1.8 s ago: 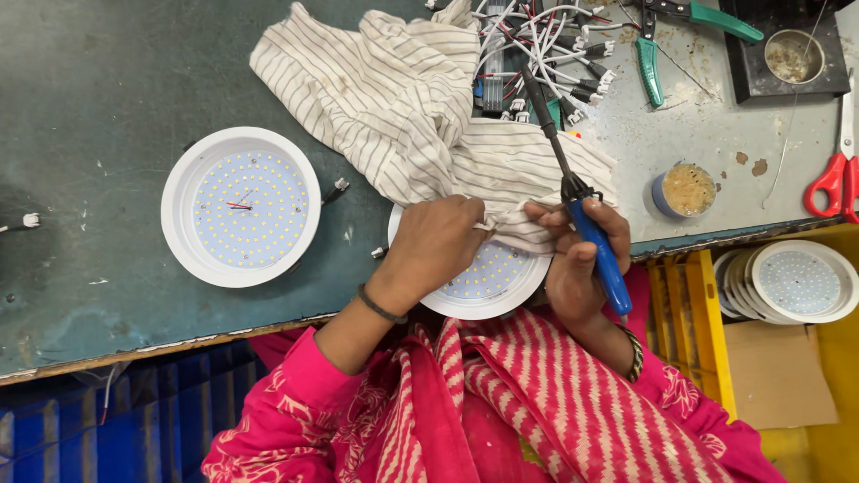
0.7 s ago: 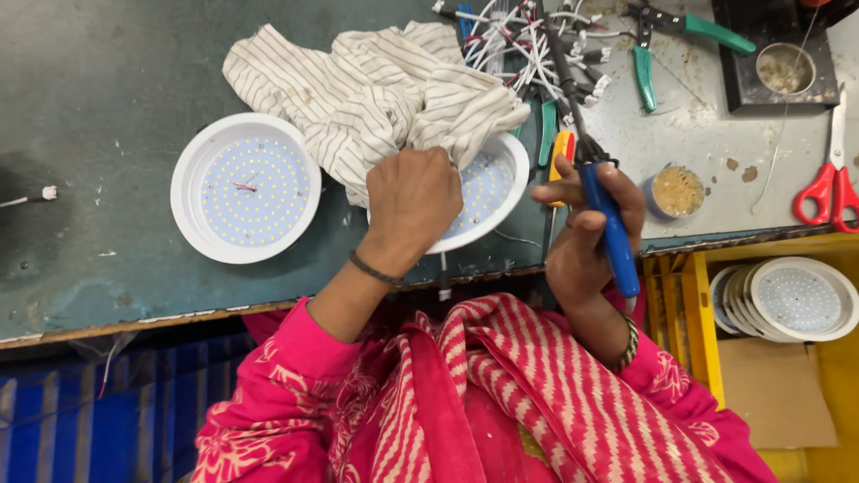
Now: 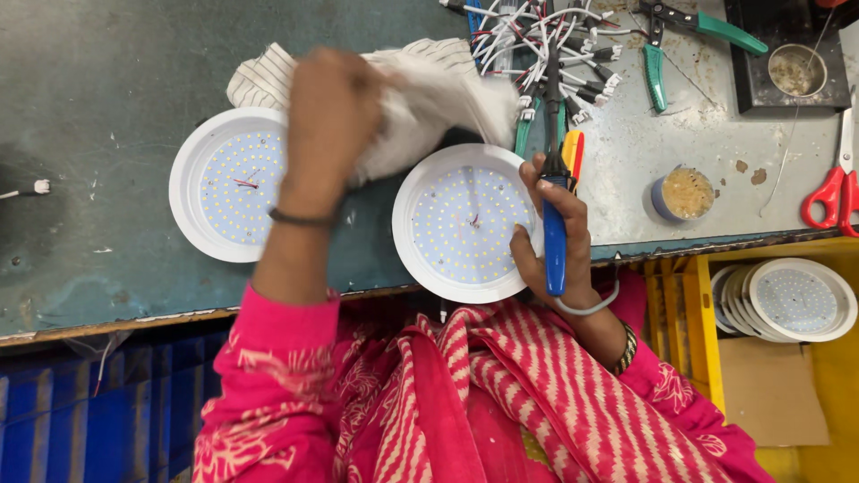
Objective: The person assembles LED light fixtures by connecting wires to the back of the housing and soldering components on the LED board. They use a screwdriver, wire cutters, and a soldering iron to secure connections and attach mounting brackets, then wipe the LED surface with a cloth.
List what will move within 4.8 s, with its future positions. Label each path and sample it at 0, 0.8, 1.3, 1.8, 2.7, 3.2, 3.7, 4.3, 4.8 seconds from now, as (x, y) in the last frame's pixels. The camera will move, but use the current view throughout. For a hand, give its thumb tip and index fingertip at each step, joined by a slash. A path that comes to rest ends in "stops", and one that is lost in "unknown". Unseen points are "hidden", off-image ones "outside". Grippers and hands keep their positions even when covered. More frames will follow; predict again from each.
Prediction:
striped white cloth: (403, 105) (367, 75) stops
blue soldering iron: (554, 172) (562, 162) (561, 166) outside (750, 121) (700, 134) (703, 99) (681, 95) (854, 131)
round white LED fixture: (470, 223) (481, 233) (481, 234) (484, 236) (485, 231) (487, 230) (481, 239) stops
left hand: (392, 102)/(379, 91) (476, 241)/(470, 237) (470, 228)/(471, 215) (503, 236)/(496, 228) (495, 228)/(484, 223) (492, 226)/(479, 225) (489, 233)/(486, 224) stops
right hand: (521, 231)/(541, 189) (553, 218)/(549, 176) (547, 218)/(547, 181) (761, 188)/(840, 138) (743, 143)/(735, 83) (698, 161)/(682, 101) (681, 145)/(689, 98) (669, 153)/(663, 100) (845, 178)/outside

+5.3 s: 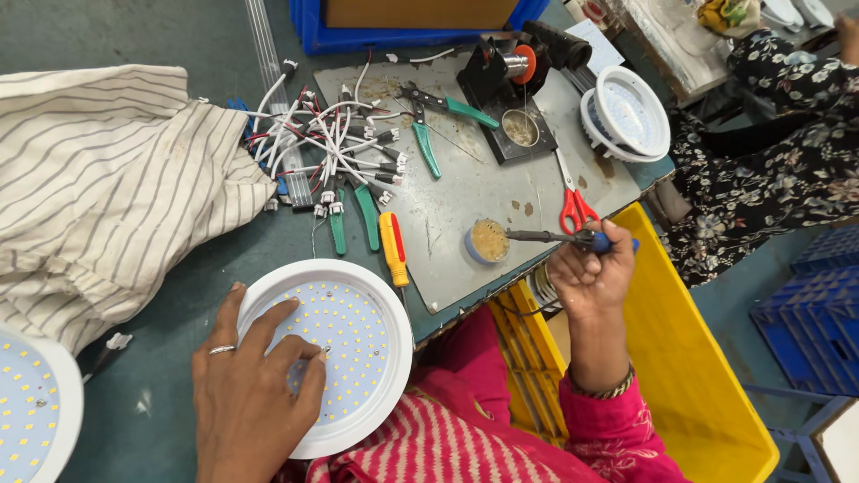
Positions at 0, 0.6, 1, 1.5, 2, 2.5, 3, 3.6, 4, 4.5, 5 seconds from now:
blue soldering iron: (580, 240) (547, 200) (502, 204) (378, 266) (377, 263) (575, 207) (578, 217) (546, 236) (539, 233) (559, 236) (460, 263)
round white LED fixture: (319, 358) (320, 345) (311, 347) (307, 350) (306, 350) (309, 342) (316, 342) (314, 346) (316, 346) (315, 348) (305, 343)
small blue flux tin: (486, 243) (486, 243) (443, 261) (337, 336) (344, 328) (516, 211) (516, 203) stops
left hand: (316, 359)/(310, 352) (314, 352)/(310, 345) (303, 359)/(296, 354) (300, 363)/(292, 354) (301, 361)/(293, 352) (302, 352)/(291, 349) (312, 347)/(300, 345) (310, 353)/(303, 348) (310, 351)/(303, 349) (310, 353)/(298, 350) (300, 349)/(290, 338)
right hand: (611, 223)/(598, 232) (499, 264)/(537, 215) (443, 291)/(498, 231) (352, 360)/(366, 317) (355, 354)/(369, 314) (502, 239)/(559, 210) (570, 246)/(586, 221) (560, 233)/(556, 229) (556, 229)/(552, 226) (587, 223)/(568, 230) (485, 239)/(468, 252)

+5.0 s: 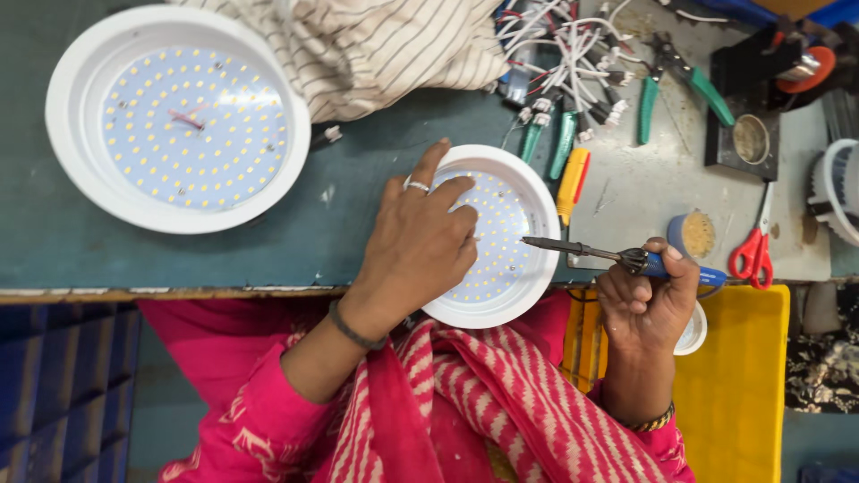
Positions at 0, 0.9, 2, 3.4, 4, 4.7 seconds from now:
blue soldering iron: (634, 260) (604, 270) (618, 271) (604, 269) (621, 271) (664, 260)
left hand: (468, 239)/(464, 224) (464, 238)/(462, 226) (465, 241)/(462, 227) (464, 237)/(461, 228) (465, 241)/(461, 228) (457, 312)/(438, 288)
right hand: (675, 255)/(654, 256) (640, 267)/(625, 271) (655, 271)/(639, 274) (640, 268)/(627, 271) (663, 271)/(646, 274) (715, 269)/(691, 277)

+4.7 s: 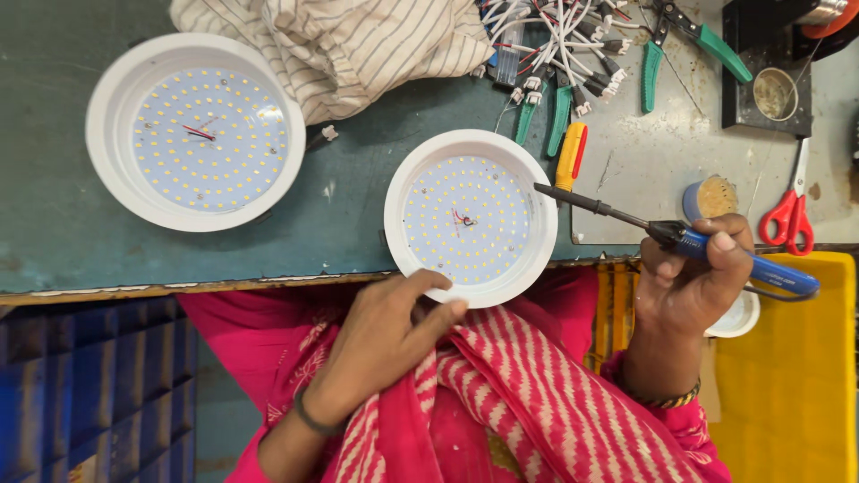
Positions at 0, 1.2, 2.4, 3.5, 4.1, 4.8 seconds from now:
blue soldering iron: (671, 235) (547, 210) (808, 224) (581, 191) (758, 192) (735, 216)
round white LED fixture: (470, 219) (446, 202) (448, 235) (477, 230) stops
small blue flux tin: (711, 200) (711, 200) (720, 228) (517, 234) (666, 198) (662, 200)
left hand: (454, 298)/(437, 278) (431, 204)/(437, 188) (447, 247)/(447, 230) (472, 242)/(466, 235) (470, 239)/(462, 236) (464, 241)/(458, 239)
right hand: (725, 240)/(701, 249) (537, 267)/(548, 223) (689, 240)/(790, 227) (507, 262)/(560, 224) (641, 223)/(731, 201) (683, 252)/(730, 230)

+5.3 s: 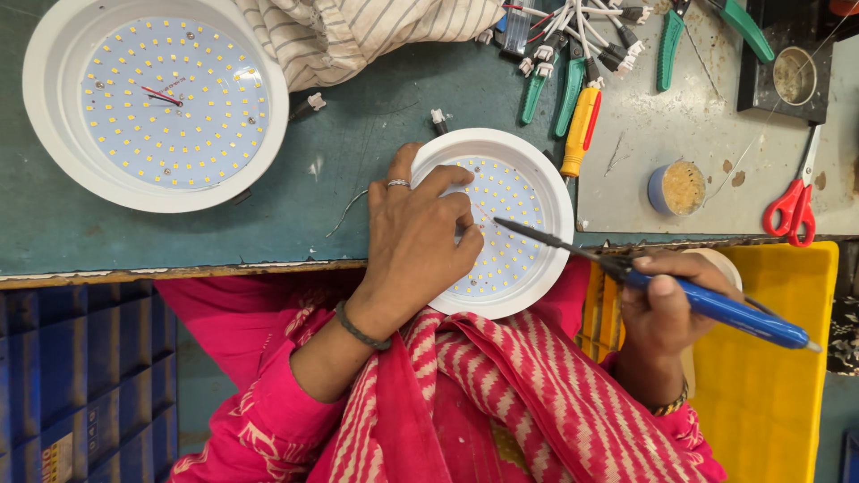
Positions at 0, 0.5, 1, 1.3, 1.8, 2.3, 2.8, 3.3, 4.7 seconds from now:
blue soldering iron: (631, 272) (615, 278) (773, 262) (775, 243) (757, 228) (680, 271) (631, 255) (625, 255) (668, 249)
right hand: (667, 279)/(656, 265) (631, 281)/(623, 270) (813, 269)/(793, 268) (799, 238)/(792, 238) (788, 224)/(778, 224) (727, 271)/(706, 265) (659, 253)/(647, 248) (651, 252)/(641, 247) (711, 249)/(701, 239)

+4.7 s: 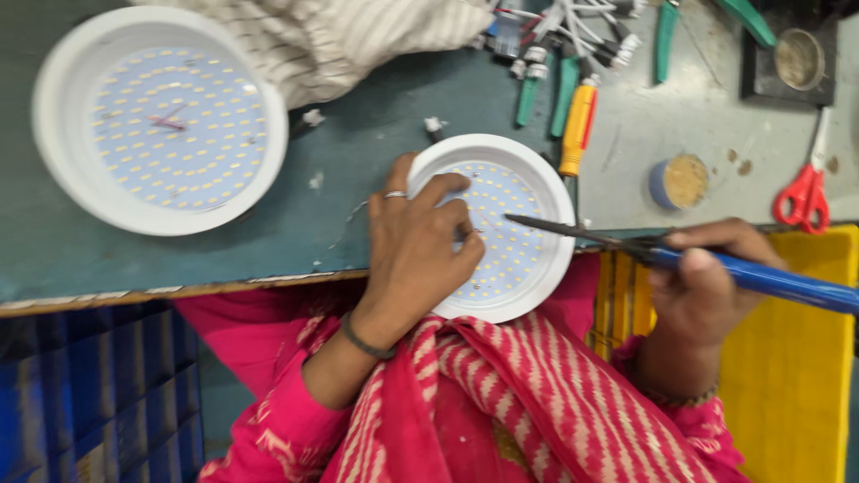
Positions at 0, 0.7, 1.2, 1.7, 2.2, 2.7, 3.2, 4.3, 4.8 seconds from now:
blue soldering iron: (660, 252) (683, 184) (694, 152) (733, 203) (746, 218) (846, 248) (853, 265) (596, 189) (574, 207)
round white LED fixture: (486, 228) outside outside hidden hidden hidden hidden hidden hidden
round white LED fixture: (161, 121) (161, 121) (161, 121) (201, 106) (487, 127) (487, 127) (487, 127) (488, 201) (474, 200)
thin piece of solder wire: (350, 217) (350, 217) (350, 217) (350, 217) (350, 217) (489, 354) hidden hidden hidden
left hand: (469, 241)/(461, 236) outside outside (40, 95)/(19, 58) (381, 154)/(369, 143) (382, 277)/(365, 266) unknown

